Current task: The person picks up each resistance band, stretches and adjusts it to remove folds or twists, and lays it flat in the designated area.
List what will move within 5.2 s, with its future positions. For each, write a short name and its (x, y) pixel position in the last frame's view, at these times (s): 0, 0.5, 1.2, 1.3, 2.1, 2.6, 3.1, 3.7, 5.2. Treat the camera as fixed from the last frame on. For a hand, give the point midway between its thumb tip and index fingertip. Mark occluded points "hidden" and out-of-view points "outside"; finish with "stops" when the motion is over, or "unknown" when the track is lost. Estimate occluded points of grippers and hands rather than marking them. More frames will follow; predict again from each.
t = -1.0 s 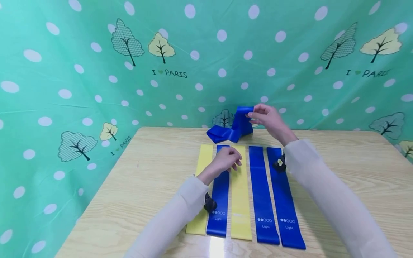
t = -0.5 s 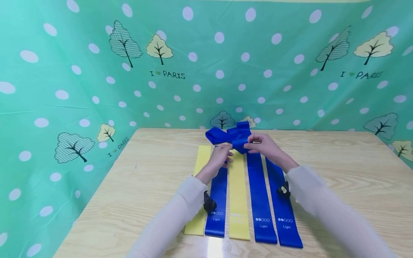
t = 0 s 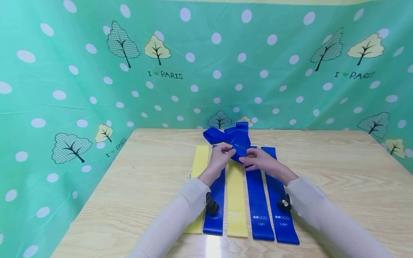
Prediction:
blue resistance band: (240, 143) (242, 143) (243, 144) (241, 144) (251, 150) (257, 156) (263, 162) (273, 169) (295, 191)
left hand: (233, 150) (236, 159) (242, 161) (243, 160) (250, 173) (255, 186) (258, 201) (268, 215) (308, 244)
right hand: (239, 157) (243, 144) (245, 142) (243, 144) (248, 129) (257, 122) (264, 119) (275, 125) (284, 147)

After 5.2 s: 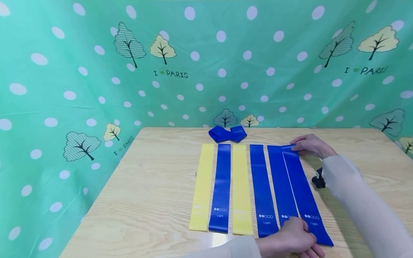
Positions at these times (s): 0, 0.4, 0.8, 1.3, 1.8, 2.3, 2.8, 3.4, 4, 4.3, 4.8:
blue resistance band: (302, 190) (304, 189) (297, 159) stops
blue resistance band: (227, 134) (227, 134) (227, 134) (227, 134) (227, 134) (228, 135) (231, 131) (232, 131) (233, 141) (243, 143) (258, 150)
right hand: (291, 146) (294, 146) (294, 141) (273, 137) (246, 136) (242, 139) (237, 123) (236, 123) (234, 132) (240, 129) (256, 118)

